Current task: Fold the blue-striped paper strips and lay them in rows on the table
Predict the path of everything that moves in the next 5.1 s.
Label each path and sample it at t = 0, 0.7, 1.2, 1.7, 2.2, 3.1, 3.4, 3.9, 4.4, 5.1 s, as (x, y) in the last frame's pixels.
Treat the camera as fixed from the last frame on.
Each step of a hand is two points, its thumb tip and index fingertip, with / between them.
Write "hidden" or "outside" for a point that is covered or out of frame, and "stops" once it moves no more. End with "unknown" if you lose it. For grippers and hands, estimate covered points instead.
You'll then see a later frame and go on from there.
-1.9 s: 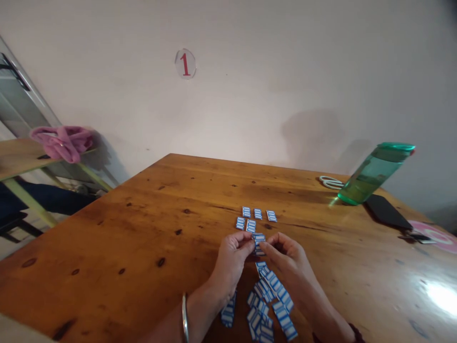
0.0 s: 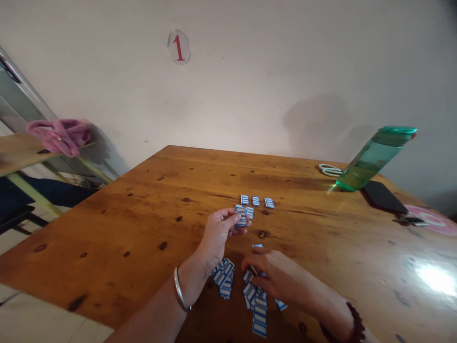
small stack of blue-striped paper strips: (241, 216) (245, 222) (256, 231) (260, 237) (260, 239) (254, 232) (252, 229) (247, 232) (247, 232) (249, 227)
left hand: (245, 215)/(245, 216) (249, 220)/(250, 219) (263, 228)/(261, 232) (267, 233)/(266, 239) (266, 234)/(267, 243) (242, 237)/(253, 234) (240, 229)/(247, 234) (235, 236)/(243, 222) (237, 235)/(244, 224) (242, 234)/(248, 224)
right hand: (256, 276)/(244, 275) (260, 231)/(263, 242) (261, 232)/(264, 243) (264, 235)/(269, 242) (263, 235)/(269, 243) (259, 236)/(252, 240) (261, 234)/(252, 231) (256, 232)/(250, 235) (256, 232)/(248, 234) (255, 228)/(252, 231)

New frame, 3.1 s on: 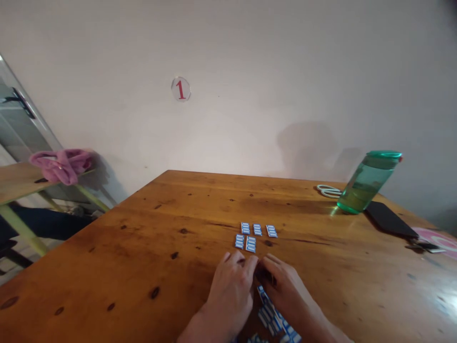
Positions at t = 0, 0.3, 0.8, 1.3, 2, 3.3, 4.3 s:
small stack of blue-striped paper strips: (258, 270) (255, 265) (250, 269) (251, 269) (253, 263) (262, 264) (269, 268)
left hand: (246, 278)/(258, 272) (242, 266)/(251, 272) (238, 275)/(245, 256) (240, 273)/(246, 258) (245, 272)/(251, 259) (263, 262)/(256, 269) (271, 269)/(265, 268)
right hand: (264, 274)/(256, 281) (266, 271)/(256, 269) (260, 268)/(254, 272) (260, 268)/(252, 271) (258, 264)/(256, 268) (260, 262)/(259, 270) (269, 265)/(263, 272)

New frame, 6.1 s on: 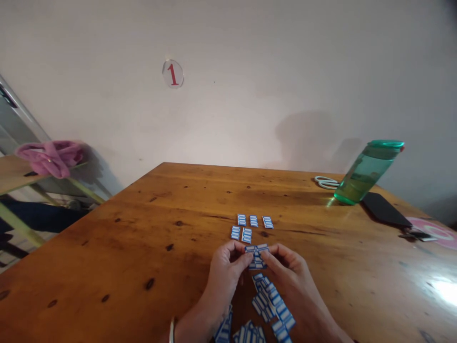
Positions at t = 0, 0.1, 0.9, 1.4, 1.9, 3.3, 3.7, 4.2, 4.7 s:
small stack of blue-striped paper strips: (256, 256) (257, 256) (252, 255) (251, 257) (253, 256) (252, 261) (265, 248) (262, 235) (261, 235)
left hand: (254, 254)/(248, 258) (256, 256)/(250, 259) (251, 261)/(253, 256) (243, 279)/(242, 246) (247, 287)/(245, 249) (250, 257)/(249, 262) (236, 245)/(240, 245) (227, 237)/(233, 238) (228, 238)/(234, 238)
right hand: (261, 252)/(262, 260) (260, 251)/(261, 260) (257, 255)/(257, 262) (258, 256)/(255, 264) (258, 256)/(254, 264) (254, 258)/(256, 266) (267, 248)/(272, 257) (260, 229)/(261, 226) (261, 229)/(264, 225)

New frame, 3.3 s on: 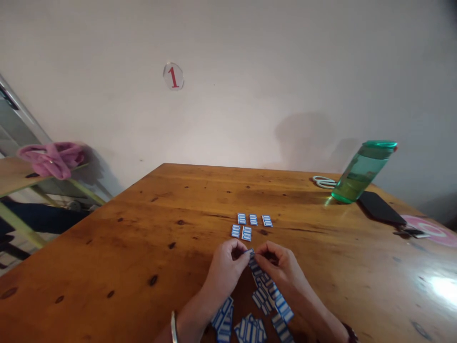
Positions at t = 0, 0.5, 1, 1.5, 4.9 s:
small stack of blue-striped paper strips: (252, 257) (265, 245) (262, 233) (261, 233) (256, 236)
left hand: (250, 254)/(249, 258) (237, 243)/(241, 243) (228, 235)/(233, 235) (229, 236)/(235, 236) unknown
right hand: (254, 254)/(256, 263) (266, 245)/(271, 253) (259, 227)/(261, 225) (261, 228)/(264, 224) (292, 324)/(277, 298)

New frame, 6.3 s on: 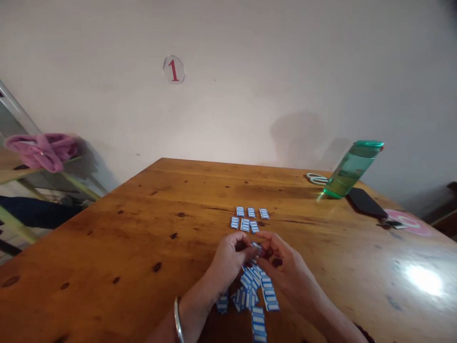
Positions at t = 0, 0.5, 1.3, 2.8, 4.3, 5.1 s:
small stack of blue-striped paper strips: (256, 251) (233, 233) (229, 231) (254, 247) (258, 247) (239, 230)
left hand: (263, 249)/(250, 250) (238, 228)/(236, 225) (231, 226)/(232, 225) (256, 243)/(255, 242) (263, 245)/(265, 244) (241, 227)/(240, 227)
right hand: (259, 255)/(255, 238) (256, 263)/(249, 270) (251, 303)/(243, 299) (262, 242)/(267, 251) (259, 241)/(264, 251) (252, 277)/(239, 275)

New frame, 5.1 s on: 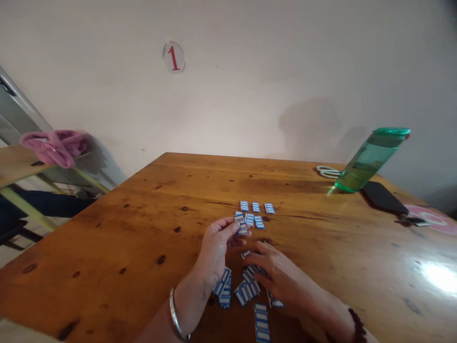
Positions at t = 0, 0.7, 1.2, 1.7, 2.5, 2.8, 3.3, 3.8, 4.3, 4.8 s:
small stack of blue-striped paper strips: (241, 225) (239, 224) (240, 227) (246, 233) (255, 238) (257, 237) (258, 238) (248, 230) (238, 222) (239, 223)
left hand: (244, 223)/(243, 223) (241, 222)/(239, 222) (243, 223)/(242, 224) (251, 230)/(250, 230) (258, 236)/(257, 237) (260, 236)/(261, 236) (264, 237)/(262, 237) (253, 229)/(250, 230) (242, 220)/(238, 222) (242, 221)/(238, 222)
right hand: (256, 272)/(242, 270) (257, 274)/(251, 278) (252, 249)/(255, 246) (261, 241)/(262, 247) (256, 237)/(262, 246) (259, 235)/(266, 245) (259, 236)/(266, 247) (260, 240)/(261, 246) (262, 281)/(252, 285) (257, 291)/(252, 292)

